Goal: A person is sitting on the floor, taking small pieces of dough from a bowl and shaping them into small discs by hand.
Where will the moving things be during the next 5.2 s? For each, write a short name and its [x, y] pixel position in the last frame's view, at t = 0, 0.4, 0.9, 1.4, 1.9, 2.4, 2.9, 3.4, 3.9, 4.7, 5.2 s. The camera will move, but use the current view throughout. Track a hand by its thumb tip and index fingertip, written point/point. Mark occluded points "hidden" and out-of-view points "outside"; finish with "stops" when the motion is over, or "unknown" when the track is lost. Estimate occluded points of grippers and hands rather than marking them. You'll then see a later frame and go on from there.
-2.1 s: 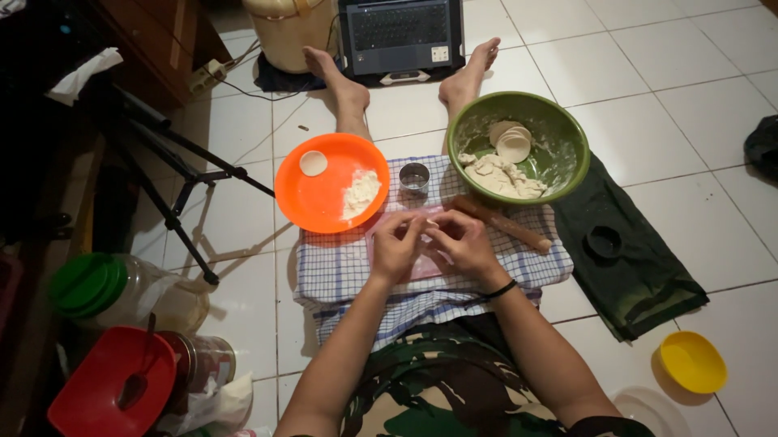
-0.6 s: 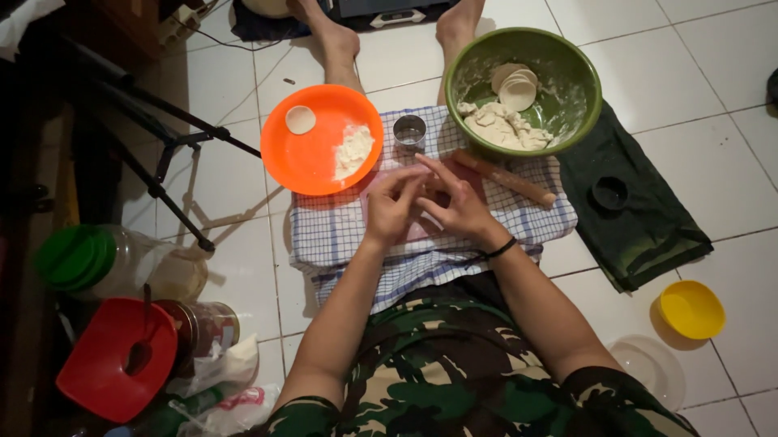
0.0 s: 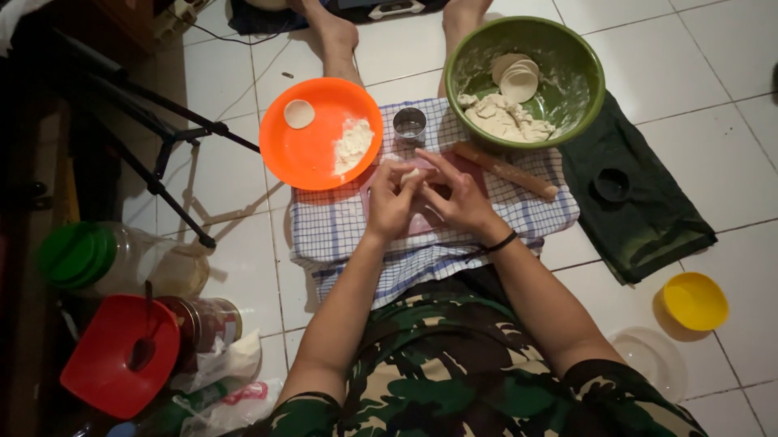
left hand: [419, 174]/[414, 165] [417, 170]/[428, 162] [425, 174]/[434, 163] [429, 177]/[430, 152] [426, 177]/[433, 173] [425, 179]/[433, 174] [412, 170]/[415, 166] [436, 185]/[431, 178] [426, 179]/[423, 169] [428, 180]/[425, 174] [424, 174]/[418, 167]

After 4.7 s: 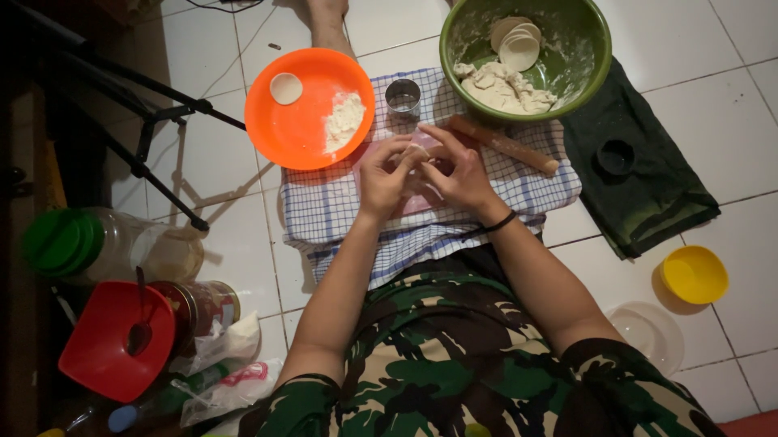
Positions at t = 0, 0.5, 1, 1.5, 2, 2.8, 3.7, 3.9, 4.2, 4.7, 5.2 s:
left hand: [423, 154]/[419, 148] [418, 148]/[412, 140] [420, 153]/[416, 141] [419, 150]/[419, 142] [418, 151]/[418, 145] [427, 155]/[418, 141] [421, 150]/[416, 137] [433, 159]/[425, 139] [417, 149]/[415, 140] [420, 153]/[419, 138] [417, 147]/[407, 130]
right hand: [418, 170]/[415, 125] [418, 169]/[418, 123] [419, 173]/[414, 124] [417, 171]/[415, 124] [419, 170]/[417, 123] [421, 170]/[419, 121] [418, 173]/[413, 124] [424, 169]/[412, 125] [417, 175]/[408, 128] [416, 174]/[409, 128] [420, 154]/[425, 119]

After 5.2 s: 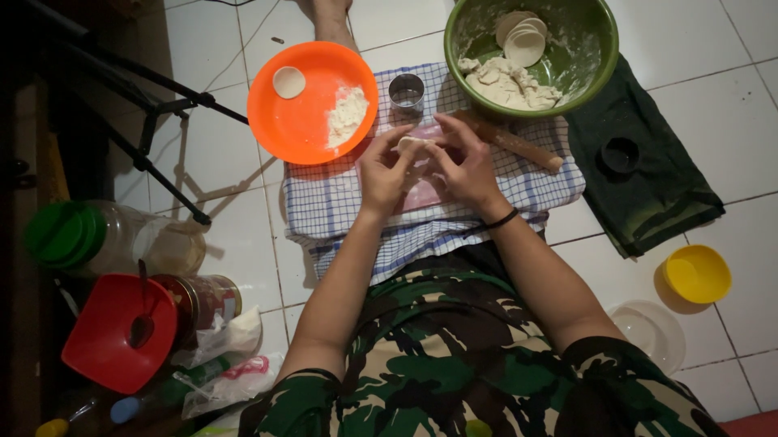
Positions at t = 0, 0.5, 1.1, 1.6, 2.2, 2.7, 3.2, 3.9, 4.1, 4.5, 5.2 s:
right hand: [425, 149]/[430, 114] [421, 149]/[425, 135] [415, 159]/[414, 128] [418, 160]/[416, 138] [417, 159]/[413, 134] [413, 161]/[410, 131] [419, 159]/[417, 135] [419, 157]/[416, 133] [419, 157]/[416, 133] [417, 158]/[418, 131] [410, 163]/[417, 120]

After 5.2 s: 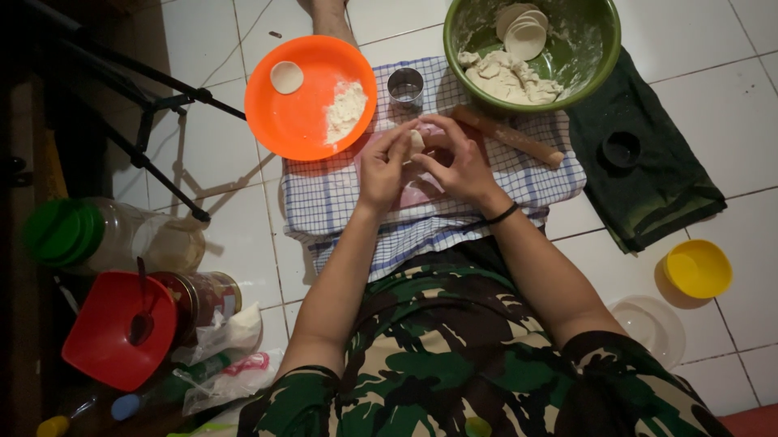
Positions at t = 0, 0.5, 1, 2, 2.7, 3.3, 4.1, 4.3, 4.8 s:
left hand: [407, 133]/[414, 118] [424, 143]/[432, 131] [413, 138]/[419, 121] [415, 131]/[419, 115] [419, 136]/[427, 119] [416, 140]/[429, 124] [404, 132]/[417, 120] [415, 137]/[426, 116] [405, 132]/[417, 115]
right hand: [409, 160]/[415, 117] [417, 160]/[415, 112] [424, 150]/[428, 106] [418, 156]/[422, 111] [415, 160]/[412, 109] [415, 158]/[414, 109] [409, 164]/[415, 109] [414, 157]/[417, 109] [419, 155]/[421, 108]

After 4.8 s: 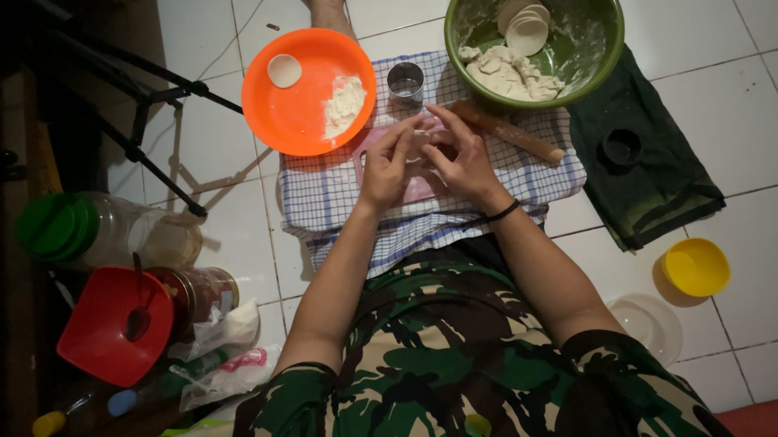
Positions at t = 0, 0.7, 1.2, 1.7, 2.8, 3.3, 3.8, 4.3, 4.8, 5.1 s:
small white dough disc: [419, 141] [419, 141] [417, 142] [420, 138] [423, 132] [424, 133] [424, 132] [423, 132] [426, 122] [427, 129]
left hand: [406, 129]/[418, 112] [405, 132]/[416, 124] [411, 131]/[413, 119] [411, 130]/[411, 126] [497, 218]/[516, 203] [489, 222]/[515, 203] [496, 230]/[522, 195] [501, 232]/[521, 194] [453, 157]/[459, 144] [430, 138]/[421, 118]
right hand: [420, 153]/[422, 105] [423, 149]/[425, 104] [421, 147]/[427, 104] [419, 148]/[430, 98] [421, 142]/[428, 105] [423, 145]/[430, 108] [423, 143]/[426, 109] [424, 143]/[425, 109] [435, 148]/[432, 114] [425, 136]/[429, 124]

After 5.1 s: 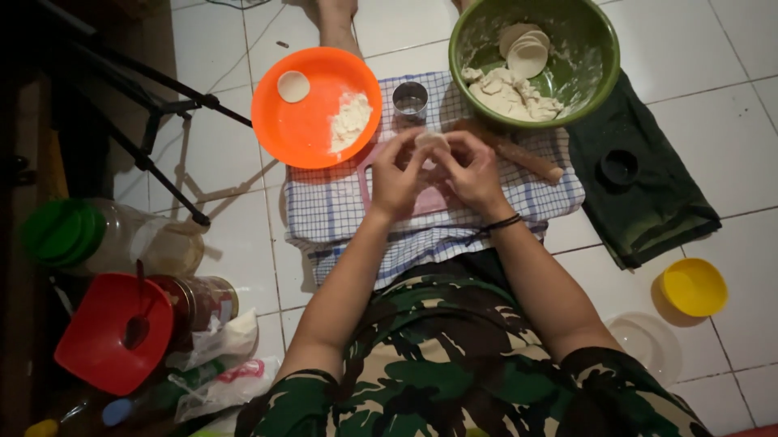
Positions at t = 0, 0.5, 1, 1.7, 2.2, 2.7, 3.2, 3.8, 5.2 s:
left hand: [434, 152]/[426, 132] [424, 144]/[421, 138] [430, 150]/[428, 148] [426, 148]/[418, 136] [437, 156]/[434, 141] [427, 148]/[430, 145] [428, 149]/[427, 145] [429, 150]/[437, 133] [420, 141]/[428, 127]
right hand: [429, 150]/[433, 138] [428, 150]/[427, 144] [421, 155]/[420, 141] [422, 164]/[425, 129] [423, 170]/[418, 129] [423, 166]/[421, 128] [424, 172]/[420, 128] [423, 172]/[420, 122] [437, 154]/[446, 115]

